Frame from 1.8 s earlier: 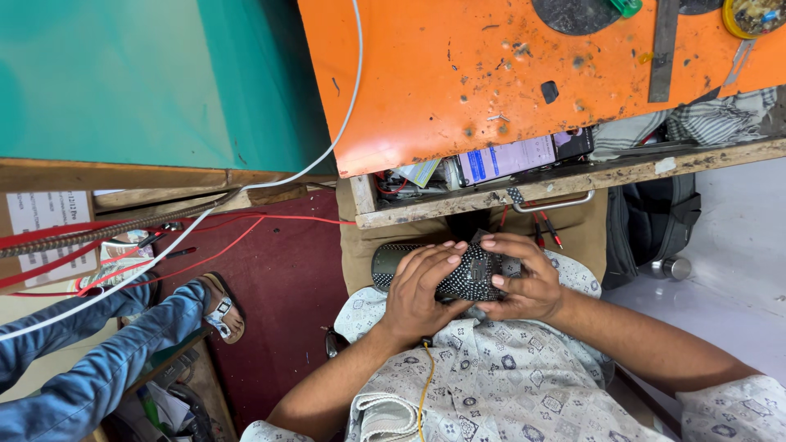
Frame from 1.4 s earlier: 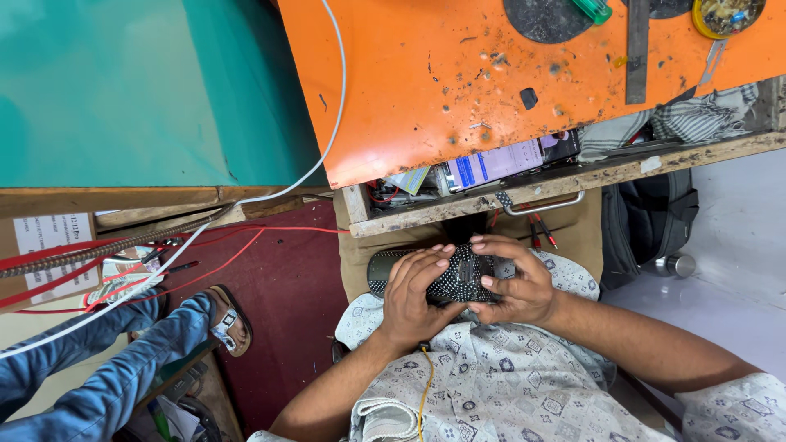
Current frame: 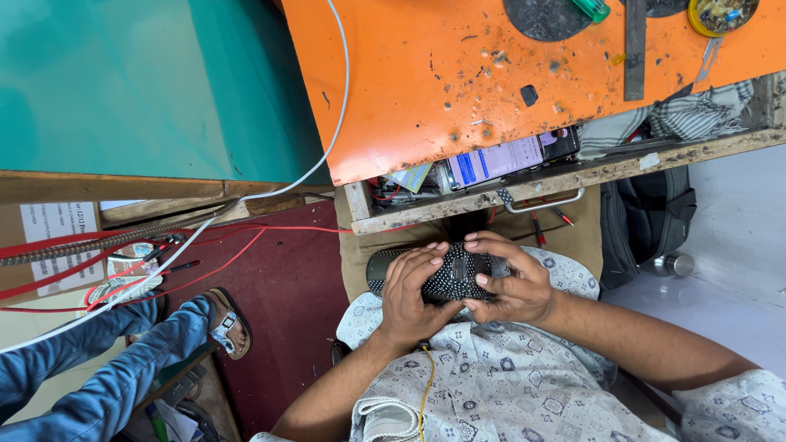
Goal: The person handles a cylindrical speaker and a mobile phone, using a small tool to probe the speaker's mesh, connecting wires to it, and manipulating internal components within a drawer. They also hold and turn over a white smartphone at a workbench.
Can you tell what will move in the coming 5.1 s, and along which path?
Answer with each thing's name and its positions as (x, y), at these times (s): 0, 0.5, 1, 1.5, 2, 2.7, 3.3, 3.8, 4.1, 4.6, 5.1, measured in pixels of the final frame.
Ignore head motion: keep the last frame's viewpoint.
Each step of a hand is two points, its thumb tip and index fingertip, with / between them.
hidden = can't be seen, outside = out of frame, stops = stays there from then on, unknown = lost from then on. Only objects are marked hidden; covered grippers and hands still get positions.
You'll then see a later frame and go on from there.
black mesh cylindrical speaker: (450, 275) (447, 274) (448, 275) (448, 275) (448, 276) (435, 281) (413, 234) (429, 253) (432, 275) (422, 263) (422, 266)
wooden drawer with metal handle: (547, 167) (547, 167) (547, 167) (547, 167) (547, 167) (547, 167) (547, 167) (547, 167) (547, 167) (547, 167) (551, 184)
left hand: (470, 295)/(438, 260) (470, 295)/(438, 260) (470, 297)/(439, 260) (471, 296)/(440, 260) (470, 296)/(439, 261) (460, 307)/(415, 268) (419, 232)/(406, 220) (428, 248)/(417, 236) (453, 294)/(432, 277) (444, 281)/(423, 259) (439, 281)/(418, 262)
right hand: (466, 302)/(476, 279) (466, 300)/(476, 278) (465, 301)/(481, 280) (467, 303)/(477, 280) (465, 304)/(478, 281) (446, 319)/(461, 291) (425, 210)/(429, 212) (508, 252)/(520, 235) (536, 194)/(557, 184) (747, 124)/(769, 122) (655, 134)/(668, 134)

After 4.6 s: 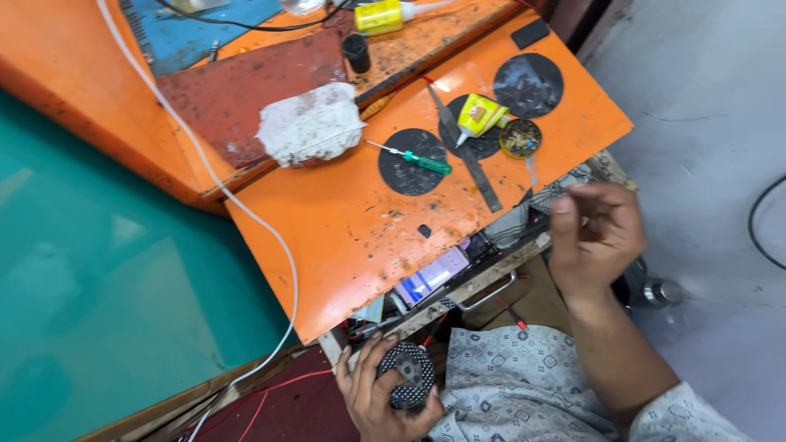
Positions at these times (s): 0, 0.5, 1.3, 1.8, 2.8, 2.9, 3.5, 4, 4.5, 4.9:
black mesh cylindrical speaker: (405, 374) (407, 377) (414, 386) (416, 381) (412, 374) (412, 373) (408, 384) (415, 382) (437, 390) (433, 389)
wooden drawer with metal handle: (473, 268) (480, 273) (487, 276) (483, 264) (484, 271) stops
grey striped cloth: (522, 217) (522, 217) (522, 217) (522, 217) (548, 219) (541, 219) (534, 238) stops
left hand: (431, 383)/(403, 371) (427, 385)/(401, 376) (438, 394)/(409, 390) (441, 389)/(413, 387) (435, 386)/(407, 379) (433, 385)/(405, 376) (429, 391)/(401, 386) (438, 391)/(408, 389) (459, 396)/(430, 395) (457, 397)/(425, 393)
right hand: (559, 201)/(573, 194) (526, 215)/(534, 211) (516, 207)/(524, 201) (538, 214)/(538, 209) (505, 238)/(509, 227) (513, 224)/(520, 229) (516, 187)/(517, 175) (503, 148)/(489, 120) (485, 137)/(469, 110) (482, 142)/(464, 116)

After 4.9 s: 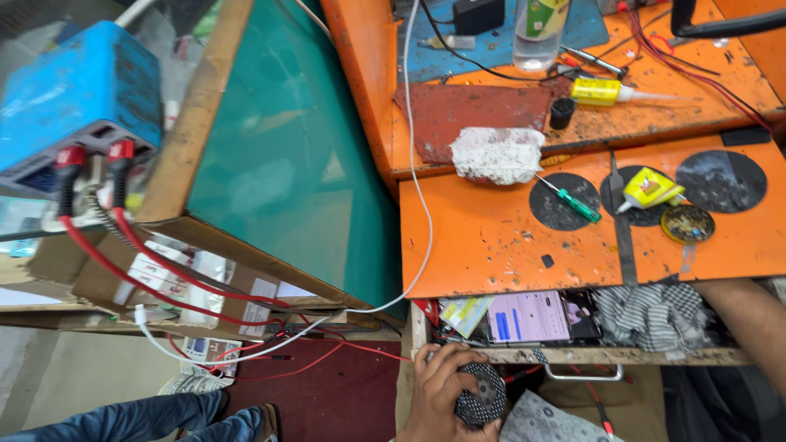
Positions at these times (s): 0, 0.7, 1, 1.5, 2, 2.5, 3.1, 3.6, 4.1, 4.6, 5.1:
black mesh cylindrical speaker: (479, 394) (476, 368) (484, 371) (485, 381) (482, 393) (474, 383) (475, 396) (499, 406) (521, 419) stops
green-handled screwdriver: (572, 201) (572, 201) (572, 201) (572, 201) (572, 201) (572, 201) (572, 201) (572, 201) (572, 201) (586, 199) (625, 258)
left hand: (497, 415)/(471, 393) (476, 391)/(456, 371) (484, 390)/(464, 366) (491, 404)/(469, 376) (495, 415)/(472, 390) (486, 408)/(461, 380) (486, 410)/(456, 389) (523, 432)/(512, 403) (576, 383)/(574, 337) (672, 301)/(638, 177) (605, 369)/(633, 357)
right hand: (626, 223)/(619, 193) (678, 325)/(676, 271) unknown

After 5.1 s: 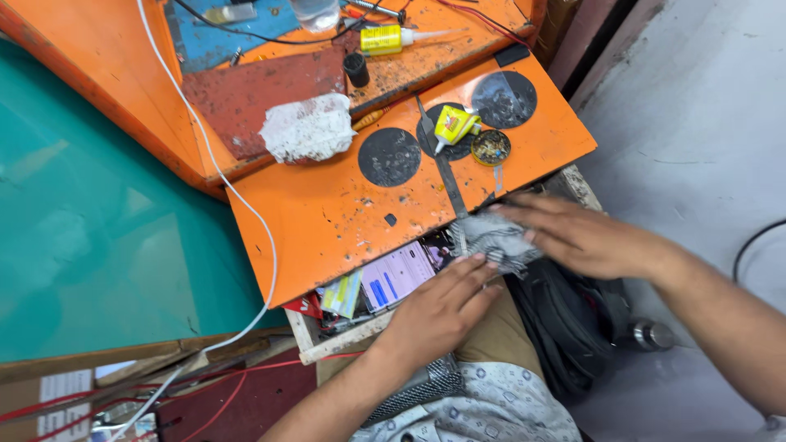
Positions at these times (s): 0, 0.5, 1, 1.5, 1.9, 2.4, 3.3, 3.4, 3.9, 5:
wooden drawer with metal handle: (440, 268) (440, 268) (440, 268) (440, 268) (440, 268) (437, 249) (437, 241) stops
green-handled screwdriver: (452, 204) (499, 243) (487, 228) stops
orange sliding work board: (409, 178) (409, 178) (416, 190) (398, 153) (392, 149) (405, 149) stops
left hand: (471, 304)/(487, 284) (490, 269)/(510, 249) (412, 266)/(417, 240) (376, 202)/(380, 185) (371, 199)/(371, 169) (430, 310)/(423, 286) (403, 316)/(390, 300) (404, 315)/(389, 296) (405, 317)/(388, 294) (408, 313)/(390, 280)
right hand: (534, 240)/(507, 213) (526, 240)/(524, 223) (536, 193)/(566, 155) (508, 137)/(527, 121) (513, 138)/(526, 128) (470, 207)/(469, 164) (459, 150)/(455, 126) (460, 149)/(454, 125) (457, 144)/(464, 110) (425, 109)/(423, 76)

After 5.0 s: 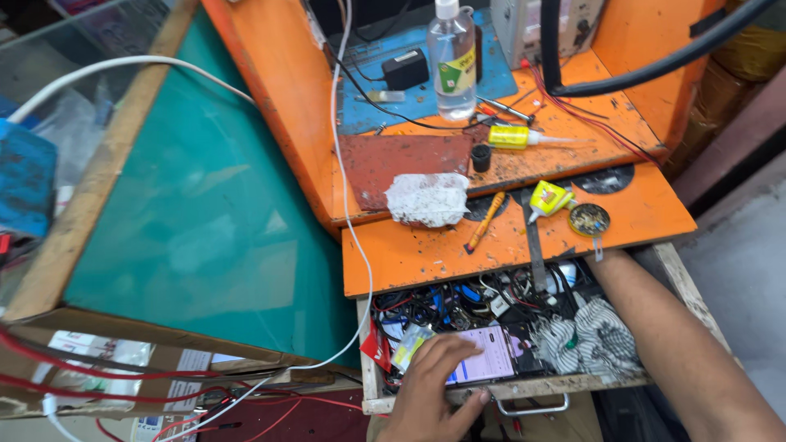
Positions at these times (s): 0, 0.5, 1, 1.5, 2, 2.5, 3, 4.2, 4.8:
left hand: (484, 395)/(474, 355) (563, 266)/(548, 263) (577, 252)/(580, 223) (599, 276)/(584, 229) (581, 292)/(531, 239) (563, 283)/(527, 254) (543, 254)/(530, 249) (570, 249)/(576, 231) (587, 252)/(569, 226)
right hand: (539, 198)/(544, 169) (563, 189)/(577, 157) (559, 195)/(574, 162) (572, 255)/(573, 224) (581, 282)/(590, 244) (582, 280)/(596, 244) (570, 275)/(582, 244) (588, 263)/(601, 227) (596, 256)/(596, 242)

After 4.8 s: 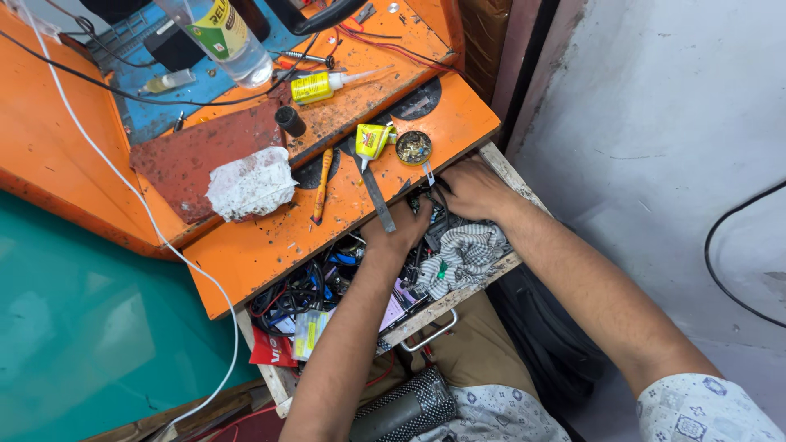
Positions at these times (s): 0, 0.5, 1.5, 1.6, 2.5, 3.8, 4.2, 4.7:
white smartphone: hidden hidden (245, 206) (211, 185) (224, 227) (258, 242) stops
left hand: (424, 195)/(403, 177) (432, 240)/(399, 216) (233, 221)/(170, 202) (217, 212)/(128, 187) (225, 251)/(178, 209) (241, 277)/(176, 208) (248, 292)/(193, 207) (247, 293)/(189, 217)
right hand: (438, 193)/(436, 180) (441, 186)/(443, 182) (266, 226)/(258, 214) (242, 215)/(228, 186) (265, 264)/(229, 224) (264, 273)/(233, 230) (277, 278)/(245, 233) (271, 274)/(255, 216)

